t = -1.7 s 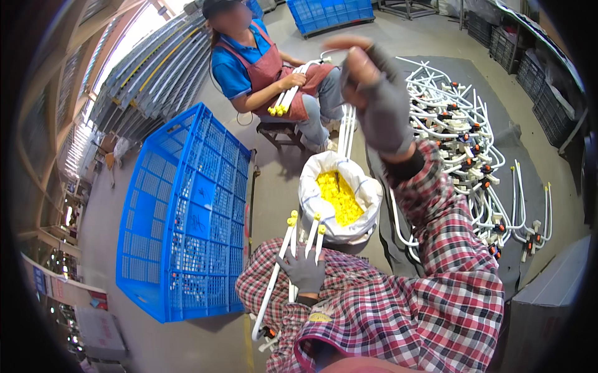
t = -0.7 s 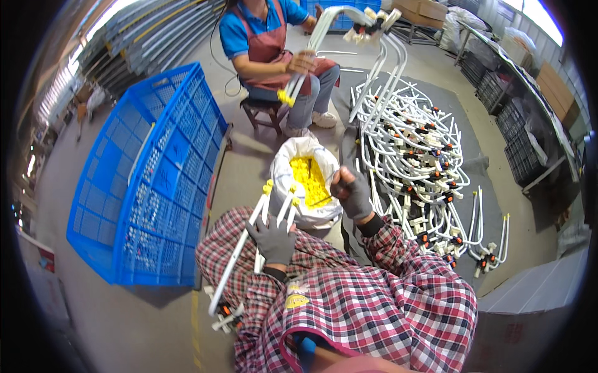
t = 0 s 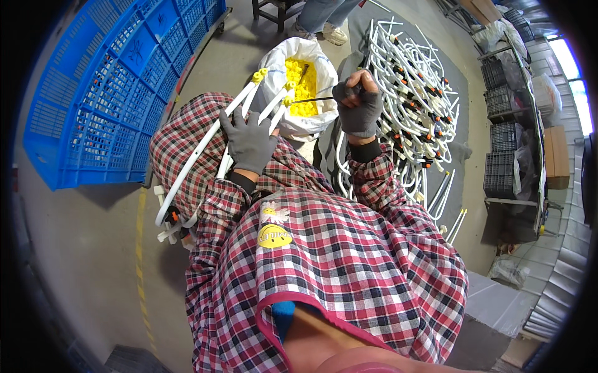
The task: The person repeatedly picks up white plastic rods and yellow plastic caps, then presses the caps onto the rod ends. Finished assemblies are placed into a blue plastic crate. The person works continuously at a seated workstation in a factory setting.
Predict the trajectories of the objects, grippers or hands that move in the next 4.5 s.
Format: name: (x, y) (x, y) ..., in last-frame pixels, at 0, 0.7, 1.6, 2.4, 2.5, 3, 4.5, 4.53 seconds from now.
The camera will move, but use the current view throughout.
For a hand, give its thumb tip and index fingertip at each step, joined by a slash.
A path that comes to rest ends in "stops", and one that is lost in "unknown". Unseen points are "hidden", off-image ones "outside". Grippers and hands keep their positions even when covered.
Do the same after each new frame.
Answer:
bundle of bent white rods: (224, 142) (224, 140) (225, 145) (224, 146) (224, 147) (226, 152) (232, 154) (232, 152)
thin black screwdriver: (322, 99) (332, 94) (335, 106) (312, 111) (314, 115) (323, 122) (333, 103) (331, 103)
left hand: (275, 130)/(264, 121) (273, 136)/(266, 125) (276, 143)/(268, 133) (277, 138)/(268, 129) (280, 138)/(272, 126) (287, 150)/(274, 121) (274, 128)/(272, 128) (274, 128)/(272, 129)
right hand: (368, 74)/(354, 85) (391, 71)/(374, 82) (397, 93)/(374, 108) (342, 100)/(324, 126) (346, 106)/(330, 132) (362, 123)/(347, 151) (387, 92)/(366, 126) (386, 96)/(365, 131)

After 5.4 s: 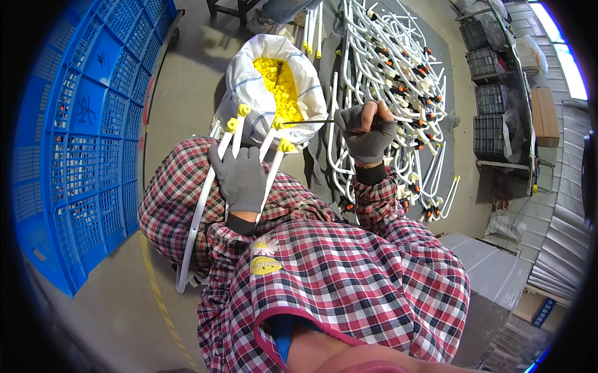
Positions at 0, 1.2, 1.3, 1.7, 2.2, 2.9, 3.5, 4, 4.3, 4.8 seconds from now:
bundle of bent white rods: (222, 185) (216, 191) (216, 192) (215, 194) (218, 192) (221, 188) (218, 192) (221, 188) (220, 190) (221, 197)
thin black screwdriver: (322, 121) (379, 151) (392, 136) (280, 109) (261, 105) hidden hidden hidden hidden (275, 92)
left hand: (255, 161)/(253, 156) (259, 154)/(253, 150) (268, 155)/(256, 145) (245, 150)/(234, 136) (241, 150)/(234, 139) (246, 147)/(232, 132) (281, 141)/(242, 124) (265, 143)/(241, 129) (272, 144)/(244, 128) (236, 141)/(227, 132)
right hand: (384, 100)/(370, 128) (442, 197)/(407, 202) (470, 160)/(432, 178) (342, 81)/(327, 110) (311, 68)/(287, 99) (483, 76)/(468, 64) (127, 133)/(116, 105) (173, 64)/(172, 49) outside (337, 33)/(321, 58)

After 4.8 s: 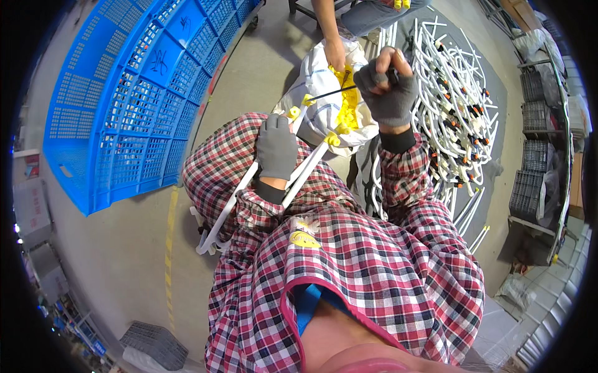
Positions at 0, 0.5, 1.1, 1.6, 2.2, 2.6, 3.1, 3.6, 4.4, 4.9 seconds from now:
bundle of bent white rods: (263, 173) (264, 174) (264, 175) (271, 172) (255, 187) (254, 178) (201, 153) hidden (170, 209) (190, 193)
bundle of bent white rods: hidden hidden hidden hidden hidden hidden hidden (181, 216) (230, 215) (258, 213)
thin black screwdriver: (338, 90) (328, 99) (306, 115) (415, 92) hidden hidden hidden hidden hidden hidden
left hand: (290, 127)/(284, 117) (289, 126)/(282, 120) (291, 122)/(285, 119) (287, 125)/(279, 123) (203, 263)/(187, 264) (192, 234)/(183, 227) (123, 237)/(102, 202) unknown
right hand: (398, 53)/(382, 71) (370, 64)/(355, 85) (323, 84)/(301, 112) (479, 160)/(429, 161) (314, 152)/(314, 132) (239, 189)/(235, 183) (184, 158)/(171, 147) (143, 186)/(133, 145) (279, 238)/(280, 225) (272, 196)/(260, 192)

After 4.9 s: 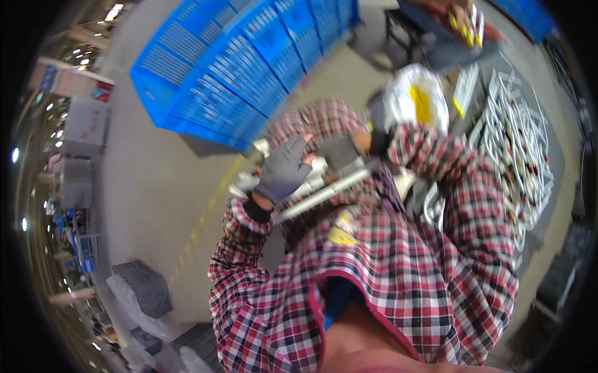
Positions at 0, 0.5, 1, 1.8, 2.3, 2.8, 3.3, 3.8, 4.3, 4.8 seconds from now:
bundle of bent white rods: (253, 154) (290, 134) (348, 107) stops
bundle of bent white rods: (313, 186) (311, 183) (326, 167) (357, 167) (343, 159) (334, 155) (336, 159) (339, 166) (334, 156) (324, 138)
yellow plastic cap: hidden hidden hidden hidden (416, 126) (388, 108) (391, 105) (387, 119) (382, 102) (371, 73)
left hand: (311, 161)/(308, 138) (281, 171)/(280, 163) (339, 149)/(337, 129) (352, 156)/(345, 141) (343, 144)/(338, 131) (359, 132)/(350, 113) (357, 135)/(351, 119) (358, 141)/(348, 134) (358, 167)/(355, 152) (351, 123)/(346, 111)
right hand: (330, 176)/(320, 170) (328, 178)/(327, 172) (356, 164)/(361, 152) (394, 136)/(401, 127) (422, 121)/(416, 118) (388, 98)/(385, 115) (384, 92)/(391, 113) (354, 88)/(355, 106) (400, 101)/(390, 99) (393, 96)/(384, 94)

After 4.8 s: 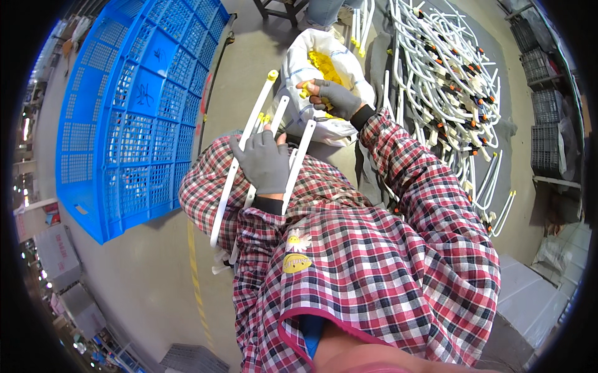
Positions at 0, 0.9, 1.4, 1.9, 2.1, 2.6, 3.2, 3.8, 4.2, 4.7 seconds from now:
bundle of bent white rods: (259, 166) (266, 170) (258, 174) (253, 169) (252, 170) (257, 173) (270, 180) (280, 164) (270, 157) (259, 160)
yellow plastic cap: (273, 75) (281, 80) (278, 80) (257, 66) (258, 67) (261, 71) (277, 72) (277, 63) (270, 63) (258, 65)
yellow plastic cap: (305, 89) (299, 105) (292, 108) (272, 89) (273, 91) (278, 97) (299, 104) (299, 99) (288, 95) (273, 93)
yellow plastic cap: hidden hidden (301, 112) (298, 97) (286, 106) (294, 117) (308, 137) (311, 129) (299, 124) (283, 119)
left hand: (278, 137)/(266, 127) (285, 146)/(276, 149) (295, 169)/(289, 162) (279, 145)/(273, 133) (281, 149)/(273, 139) (283, 154)/(279, 149) (302, 157)/(298, 165) (306, 152)/(296, 147) (305, 148)/(294, 136) (310, 164)/(301, 148)
right hand: (308, 86)/(297, 88) (276, 117)/(276, 118) (297, 95)/(289, 101) (304, 93)/(294, 91) (290, 101)/(279, 101) (296, 110)/(288, 114) (288, 148)/(283, 154) (332, 100)/(333, 91) (346, 99)/(348, 95) (347, 92)/(346, 85)

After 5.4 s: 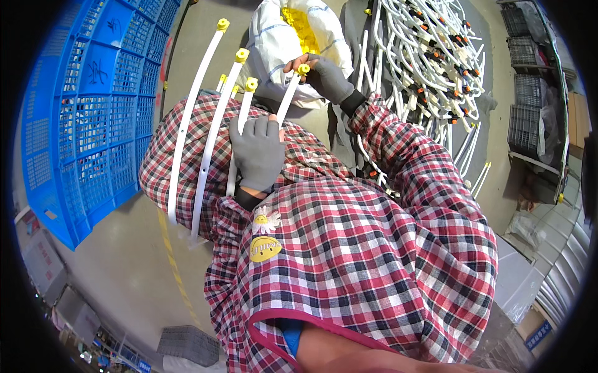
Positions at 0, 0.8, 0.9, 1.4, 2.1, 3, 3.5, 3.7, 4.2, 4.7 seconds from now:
bundle of bent white rods: (224, 132) (232, 141) (233, 138) (226, 143) (224, 141) (228, 143) (225, 152) stops
thin black screwdriver: hidden hidden hidden hidden (326, 67) (306, 74) (432, 82) (286, 82) (280, 82) (272, 83)
yellow plastic cap: (223, 24) (226, 30) (228, 27) (225, 28) (224, 34) (228, 39) (227, 39) (233, 37) stops
yellow plastic cap: (242, 55) (253, 67) stops
yellow plastic cap: (251, 84) (256, 95) (258, 95) (255, 92) (252, 89) (257, 89) stops
yellow plastic cap: (303, 69) (305, 85) (308, 86) (299, 80) (293, 79) (284, 81) (293, 81) (297, 83) (296, 82) hidden
left hand: (280, 133)/(272, 118) (291, 136)/(281, 125) (288, 142)/(275, 123) (278, 148)/(268, 132) (277, 136)/(264, 129) (275, 132)/(266, 126) (279, 126)/(268, 115) (274, 124)/(261, 109) (268, 123)/(262, 116) (270, 123)/(265, 119)
right hand: (310, 66)/(294, 68) (275, 61)/(275, 79) (303, 55)/(302, 60) (296, 94)/(296, 89) (400, 25)/(376, 62) (347, 50)/(324, 77) (510, 122)/(466, 141) (350, 47)/(344, 88) (316, 44)/(316, 85) (305, 48)/(289, 82)

